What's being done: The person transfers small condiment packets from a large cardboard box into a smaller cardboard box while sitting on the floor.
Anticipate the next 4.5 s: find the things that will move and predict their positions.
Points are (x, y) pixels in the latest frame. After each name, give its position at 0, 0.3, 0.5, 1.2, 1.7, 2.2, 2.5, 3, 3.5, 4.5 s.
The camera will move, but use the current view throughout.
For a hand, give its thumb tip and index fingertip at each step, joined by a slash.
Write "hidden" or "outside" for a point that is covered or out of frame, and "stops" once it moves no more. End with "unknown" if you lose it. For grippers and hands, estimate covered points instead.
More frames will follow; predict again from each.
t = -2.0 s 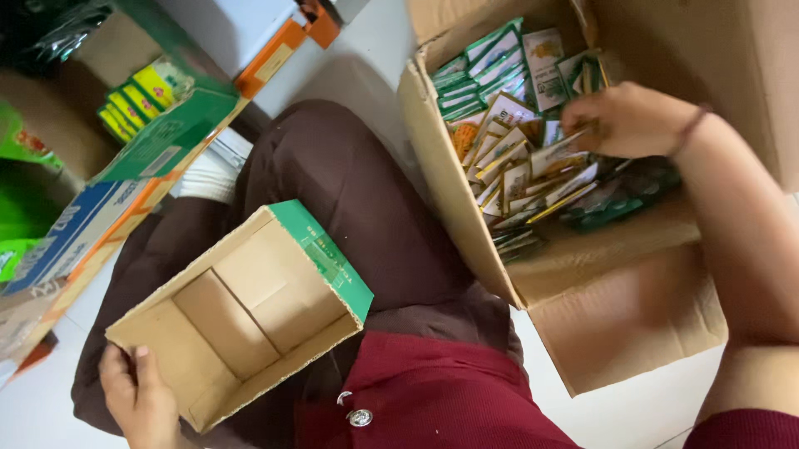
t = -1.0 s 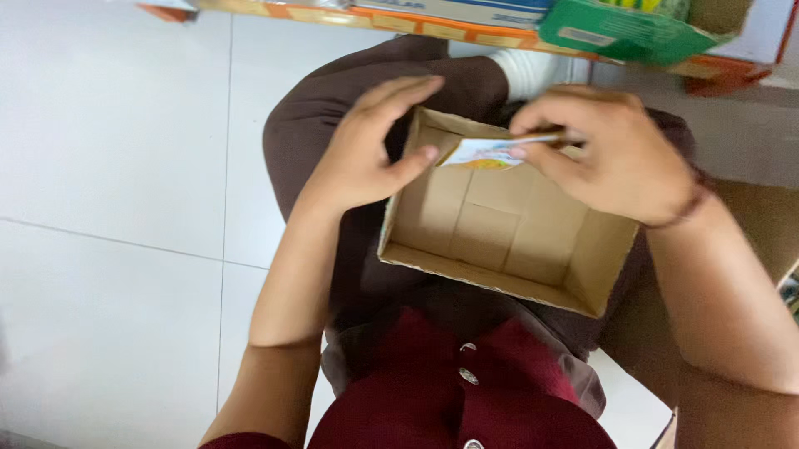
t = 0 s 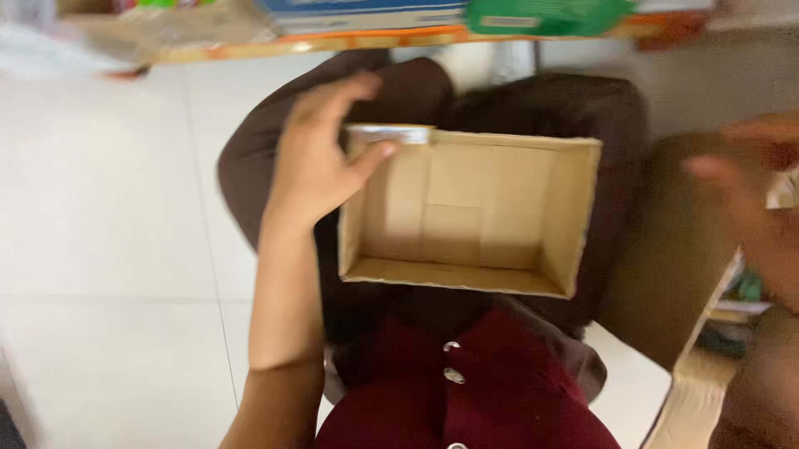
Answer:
white and gold seasoning packet: (392, 135) (374, 140) (374, 140) (374, 140) (374, 140) (374, 140) (374, 140) hidden hidden hidden
white and gold seasoning packet: hidden hidden hidden (754, 303) (655, 223) (378, 171) (387, 144) (404, 145) (374, 153) (374, 153)
left hand: (392, 144)/(368, 86) (521, 209)/(494, 111) (575, 273)/(589, 250) (563, 262)/(587, 252) (484, 227)/(493, 204) (341, 193)/(323, 160) (346, 159)/(336, 158) (365, 147)/(341, 113) (302, 176)/(309, 127) (314, 184)/(318, 146)

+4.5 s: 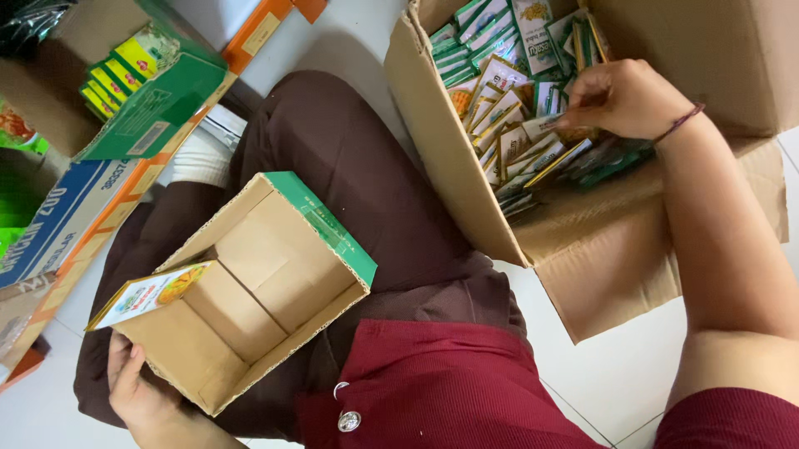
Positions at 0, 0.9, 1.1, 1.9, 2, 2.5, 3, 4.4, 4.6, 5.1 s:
white and gold seasoning packet: (547, 127) (231, 275) (181, 302) (173, 280) (165, 287) (164, 298) (154, 309) stops
white and gold seasoning packet: hidden hidden hidden hidden hidden hidden hidden (362, 198) (204, 304) (139, 352)
left hand: (142, 350)/(133, 313) (156, 343)/(139, 308) (147, 351)/(122, 315) (145, 348)/(121, 310) (141, 348)/(121, 309) (144, 350)/(128, 311) (164, 338)/(152, 309) (181, 337)/(163, 314) (177, 337)/(156, 314) (149, 356)/(121, 328)
right hand: (560, 123)/(577, 114) (209, 281)/(199, 271) (175, 318)/(159, 320) (136, 299)/(158, 270) (124, 316)/(112, 273) (138, 337)/(116, 269) (598, 62)/(592, 58) (414, 175)/(426, 145) (249, 282)/(248, 268) (157, 330)/(169, 327)

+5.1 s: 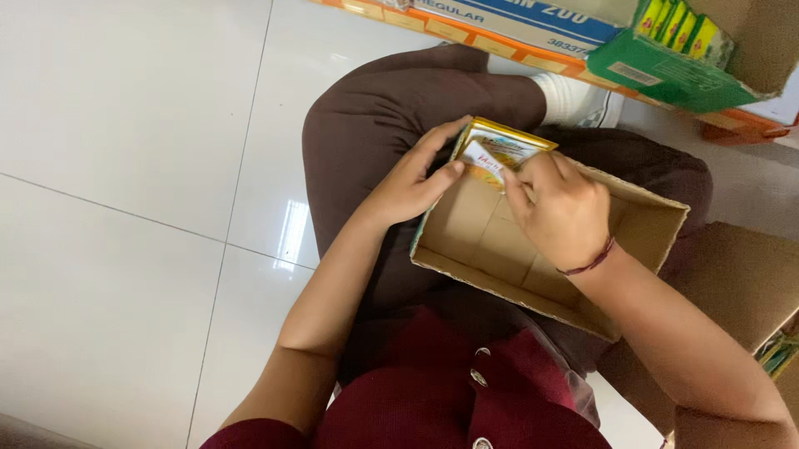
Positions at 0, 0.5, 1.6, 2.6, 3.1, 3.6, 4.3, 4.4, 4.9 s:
white and gold seasoning packet: (489, 165) (498, 149) (494, 151) (478, 135) (478, 135) (478, 135) hidden hidden hidden
white and gold seasoning packet: hidden hidden hidden (671, 367) outside (678, 232) (464, 156) (468, 158) (476, 161)
left hand: (460, 165)/(468, 123) (465, 165)/(474, 121) (461, 160)/(469, 118) (427, 120)/(421, 104) (445, 122)/(447, 108) (441, 133)/(443, 116) (450, 153)/(457, 128) (452, 156)/(457, 127) (452, 151)/(450, 135)
right hand: (512, 170)/(530, 182) (522, 145)/(550, 170) (458, 199)/(454, 178) (697, 384)/(696, 370) outside (705, 226)/(715, 211) (480, 134)/(497, 148) (472, 136)/(499, 145) (601, 212)/(662, 240)

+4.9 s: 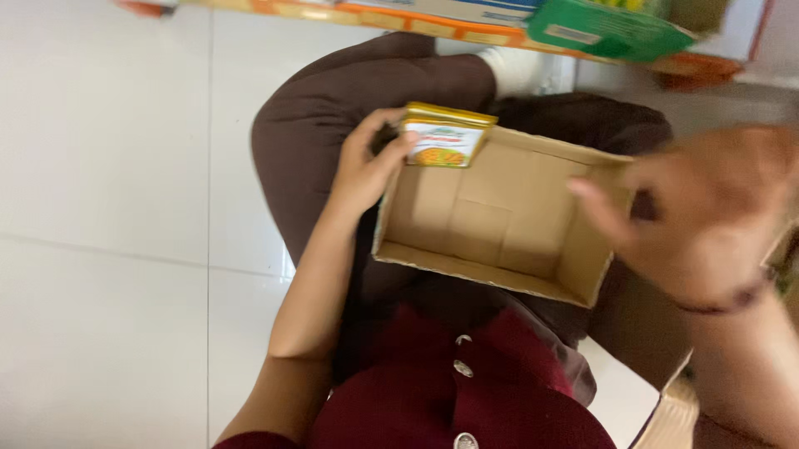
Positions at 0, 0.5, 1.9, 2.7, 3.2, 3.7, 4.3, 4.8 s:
white and gold seasoning packet: (442, 142) (414, 141) (415, 138) hidden hidden hidden hidden hidden
white and gold seasoning packet: hidden hidden (664, 227) (430, 142) (428, 139) (416, 137) (408, 135) (413, 140)
white and gold seasoning packet: hidden hidden hidden hidden hidden hidden (648, 314) (763, 318)
left hand: (414, 136)/(412, 119) (386, 139)/(384, 121) (388, 134)/(383, 112) (416, 147)/(407, 105) (408, 132)/(400, 110) (398, 136)/(392, 110) (397, 134)/(391, 109) (398, 137)/(392, 120)
right hand: (574, 176)/(640, 196) outside/(798, 315) (712, 245)/(732, 225) (444, 138)/(469, 149) (525, 148)/(587, 117) outside (670, 325)/(659, 317) (789, 342)/(788, 335)

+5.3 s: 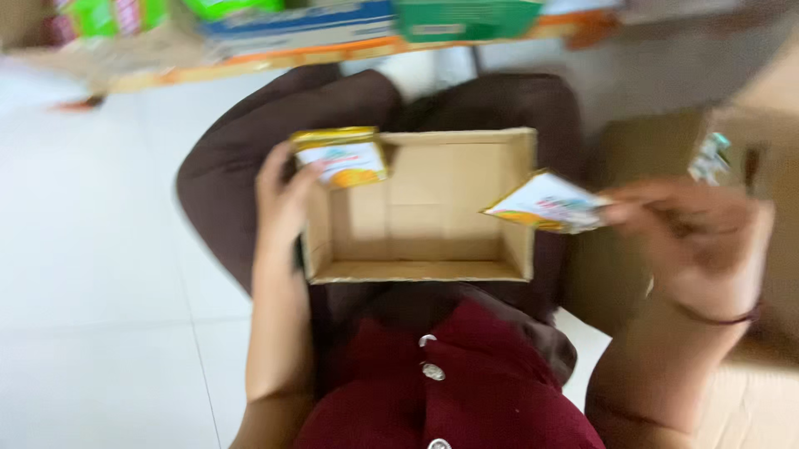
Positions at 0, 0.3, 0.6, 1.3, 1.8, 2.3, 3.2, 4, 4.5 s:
white and gold seasoning packet: (549, 205) (351, 198) (346, 167) (373, 168) (346, 169) (323, 173) (328, 169) (329, 153) hidden
white and gold seasoning packet: hidden hidden hidden hidden hidden hidden (755, 212) (320, 182) (321, 180)
left hand: (322, 162)/(309, 140) (334, 158)/(317, 133) (287, 156)/(309, 132) (359, 171)/(350, 135) (327, 172)/(312, 146) (307, 181)/(296, 148) (312, 173)/(303, 148) (300, 167)/(298, 138) (315, 179)/(298, 135)
right hand: (609, 209)/(610, 201) (378, 190)/(372, 193) (362, 154)/(359, 154) (379, 163)/(392, 156) outside (633, 252)/(650, 227) (797, 220)/outside (351, 177)/(361, 175) (347, 175)/(367, 175)

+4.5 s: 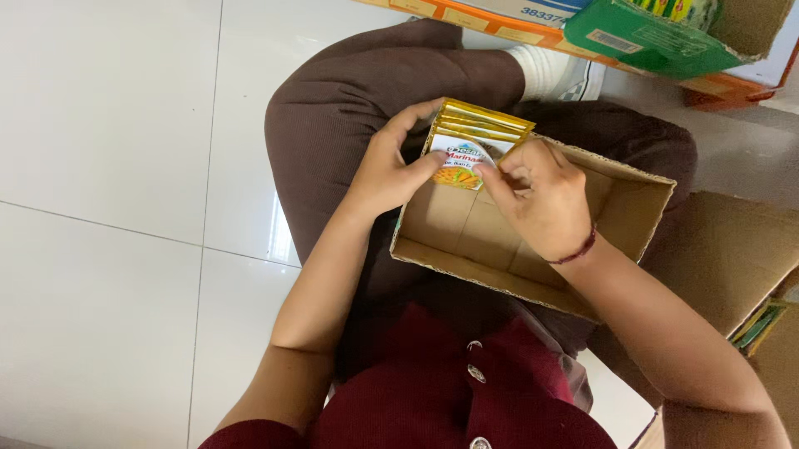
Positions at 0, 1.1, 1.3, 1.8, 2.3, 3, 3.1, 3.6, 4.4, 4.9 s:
white and gold seasoning packet: (461, 163) (441, 159) (456, 162) (467, 166) (437, 166) (445, 141) (445, 141) (445, 141) hidden hidden
white and gold seasoning packet: hidden hidden hidden (734, 297) outside (433, 170) (434, 168) (431, 162) (438, 157) (437, 156)
left hand: (445, 158)/(443, 104) (402, 142)/(400, 104) (416, 146)/(415, 106) (425, 151)/(427, 109) (403, 152)/(398, 111) (407, 122)/(414, 95) (390, 116)/(419, 98) (415, 147)/(420, 90) stops
right hand: (479, 165)/(505, 174) (677, 320)/(681, 300) (658, 311)/(662, 299) (752, 322)/(759, 327) outside (466, 170)/(482, 171) (459, 167)/(479, 172) (444, 146)/(490, 160) (435, 206)/(412, 186) (453, 202)/(473, 176)

